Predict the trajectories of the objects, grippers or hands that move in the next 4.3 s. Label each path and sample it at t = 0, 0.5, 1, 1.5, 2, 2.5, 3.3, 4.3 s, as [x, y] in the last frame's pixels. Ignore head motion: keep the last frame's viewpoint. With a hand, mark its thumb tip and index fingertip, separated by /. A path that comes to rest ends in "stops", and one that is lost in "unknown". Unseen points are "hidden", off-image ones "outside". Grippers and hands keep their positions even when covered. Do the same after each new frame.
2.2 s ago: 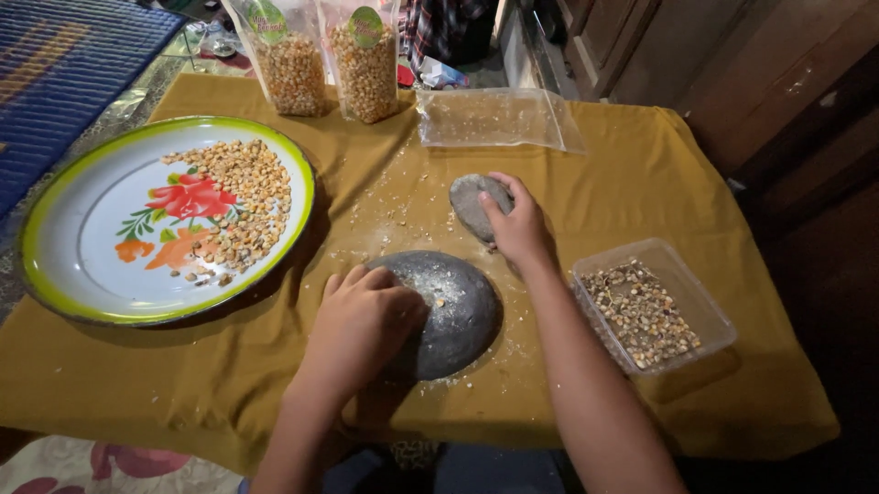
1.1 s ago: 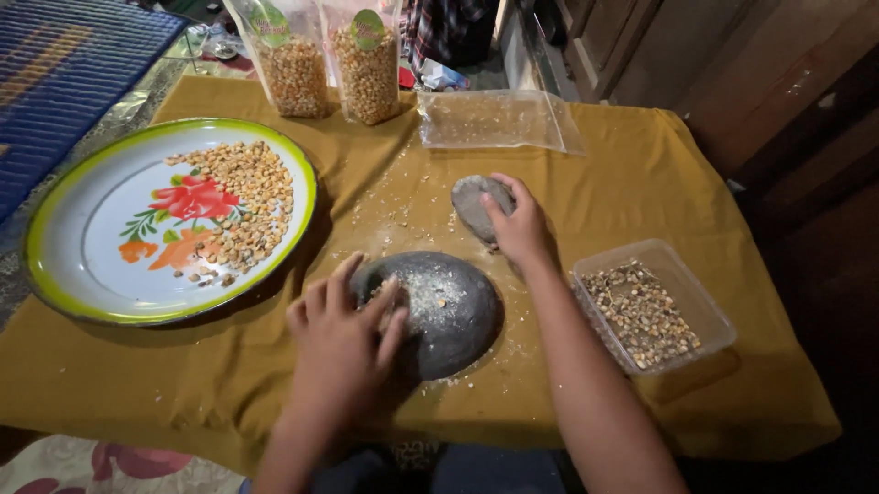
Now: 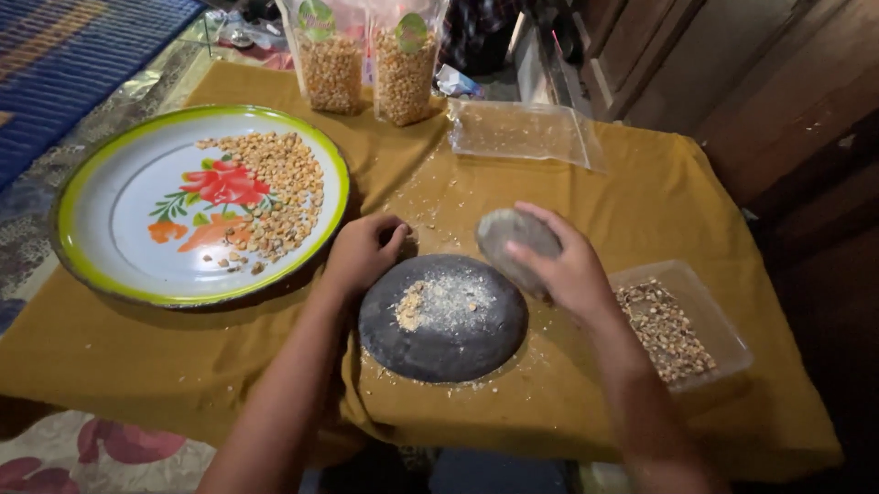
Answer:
small grey pounding stone: [518, 247] [491, 298] [487, 292] [493, 288] [491, 288] [514, 210] stops
left hand: [406, 228]/[409, 228] [405, 229]/[409, 230] [405, 230]/[410, 230] [406, 229]/[409, 230] [406, 228]/[409, 228] [406, 228]/[411, 229] [406, 229]/[409, 229] [478, 308]/[464, 307]
right hand: [499, 250]/[515, 205] [487, 314]/[476, 273] [480, 307]/[471, 268] [490, 301]/[483, 257] [487, 300]/[479, 256] [501, 218]/[523, 176] [510, 208]/[525, 183] [514, 213]/[529, 187]

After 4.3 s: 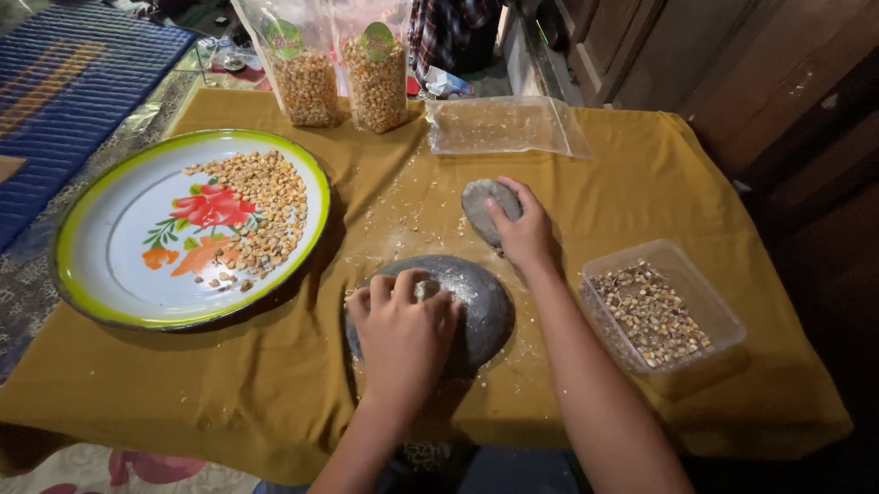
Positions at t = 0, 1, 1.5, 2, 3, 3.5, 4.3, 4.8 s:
left hand: [458, 305]/[444, 305] [314, 255]/[306, 254] [241, 277]/[236, 269] [446, 292]/[438, 271] [648, 317]/[643, 326] [657, 327]/[650, 333] [655, 327]/[648, 328] [655, 323]/[653, 321]

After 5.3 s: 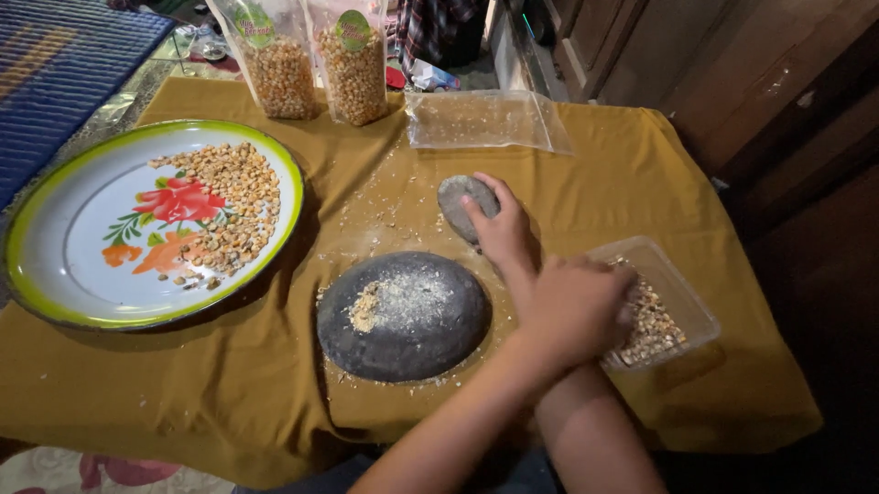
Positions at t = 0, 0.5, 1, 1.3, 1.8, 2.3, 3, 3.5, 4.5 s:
small grey pounding stone: [467, 206] [467, 204] [466, 203] [466, 204] [465, 203] [466, 204] [465, 203] [468, 208] [441, 260]
left hand: [624, 314]/[624, 292] [411, 293]/[413, 295] [388, 306]/[386, 288] [400, 303]/[394, 298] [414, 301]/[414, 289] [410, 317]/[403, 318] [388, 246]/[389, 244] [364, 232]/[371, 228] [366, 229]/[372, 225]
right hand: [468, 200]/[479, 174] [463, 200]/[476, 171] [463, 202]/[477, 172] [463, 201]/[477, 172] [462, 201]/[475, 172] [464, 201]/[476, 172] [462, 200]/[475, 171] [459, 211]/[475, 177] [442, 278]/[432, 231]

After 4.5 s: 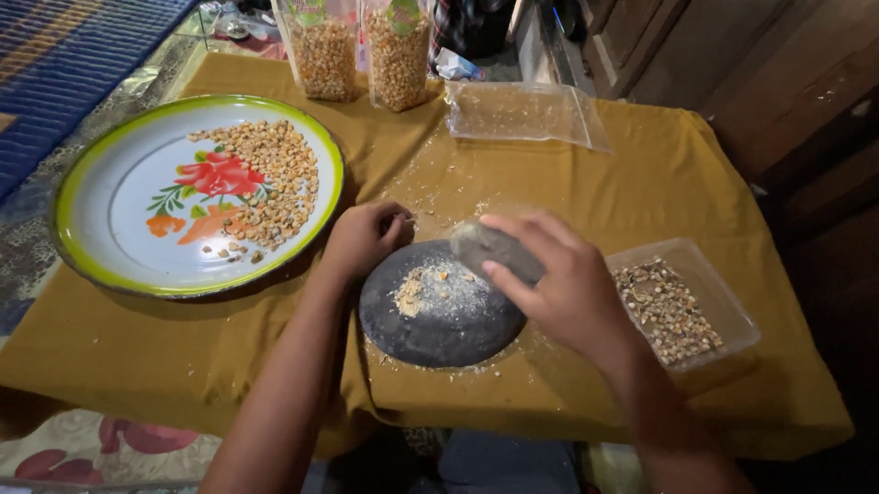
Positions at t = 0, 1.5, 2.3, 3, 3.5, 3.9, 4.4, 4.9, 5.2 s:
small grey pounding stone: [494, 252] [492, 254] [515, 192] [513, 200] stops
left hand: [405, 219]/[410, 214] [405, 219]/[411, 216] [405, 219]/[412, 216] [469, 281]/[471, 274] [463, 282]/[458, 277] [294, 229]/[285, 227] [252, 242]/[248, 236] [443, 291]/[438, 286] [446, 282]/[443, 280]
right hand: [494, 271]/[487, 224] [487, 268]/[481, 227] [509, 191]/[529, 159] [517, 193]/[530, 168] stops

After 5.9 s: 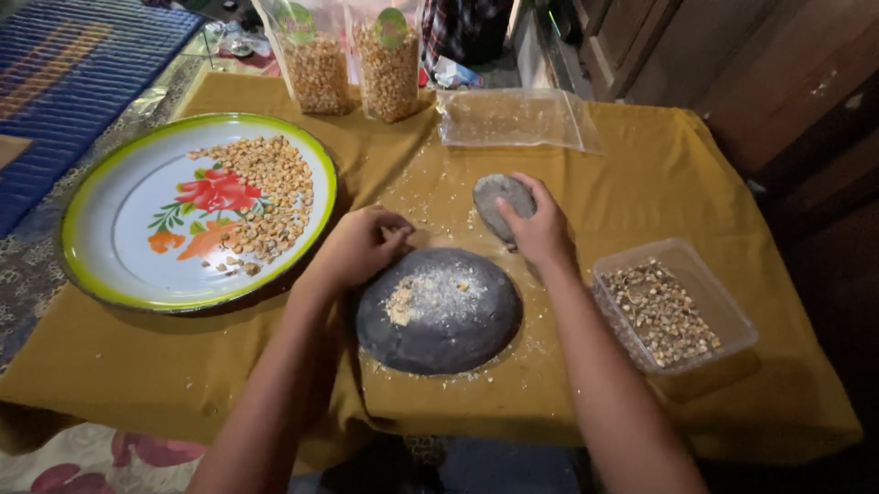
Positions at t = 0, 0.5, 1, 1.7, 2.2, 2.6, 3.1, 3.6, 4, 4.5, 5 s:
small grey pounding stone: [501, 206] [503, 204] [499, 222] [489, 260] [488, 258] [471, 275] [469, 269] [497, 206] [502, 211] stops
left hand: [407, 235]/[411, 230] [400, 232]/[401, 231] [399, 233]/[403, 231] [398, 234]/[402, 232] [399, 233]/[403, 232] [398, 234]/[401, 233] [399, 234]/[402, 233] [399, 234]/[402, 231] [402, 236]/[406, 234] [456, 291]/[456, 282] [450, 283]/[448, 276]
right hand: [496, 205]/[515, 174] [497, 206]/[516, 171] [496, 224]/[496, 184] [487, 276]/[479, 239] [484, 272]/[479, 238] [468, 287]/[457, 258] [461, 281]/[469, 254] [494, 206]/[505, 172] [500, 208]/[512, 179] stops

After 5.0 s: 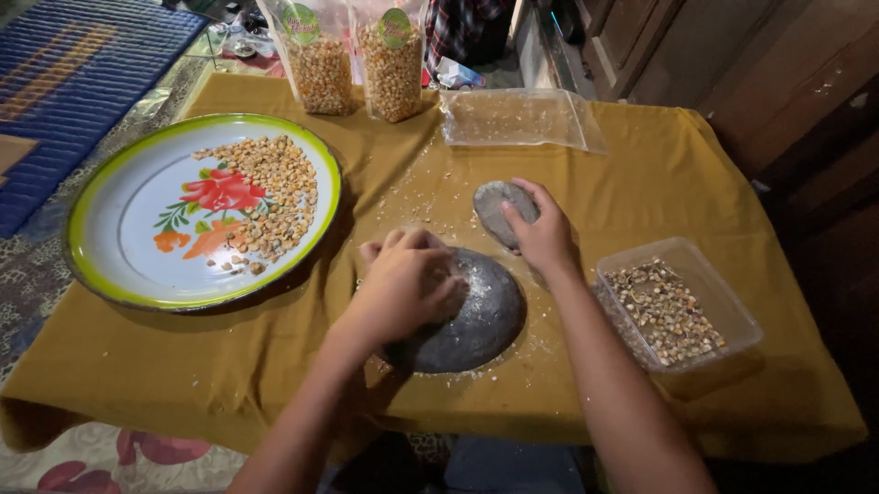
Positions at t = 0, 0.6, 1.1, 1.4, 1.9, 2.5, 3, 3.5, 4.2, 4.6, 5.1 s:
small grey pounding stone: [504, 213] [502, 212] [502, 212] [503, 212] [503, 212] [503, 212] [504, 240] [482, 283] [495, 272] [505, 242] [522, 204]
left hand: [453, 282]/[451, 275] [261, 233]/[255, 234] [357, 278]/[370, 265] [439, 319]/[428, 319] [467, 300]/[457, 295] [413, 232]/[414, 239] stops
right hand: [509, 205]/[518, 179] [506, 202]/[511, 183] [499, 208]/[511, 179] [502, 207]/[514, 180] [507, 206]/[515, 180] [497, 211]/[513, 177] [503, 253]/[499, 207] [483, 296]/[468, 258] [493, 280]/[488, 232] [497, 236]/[505, 200] [529, 191]/[541, 176]

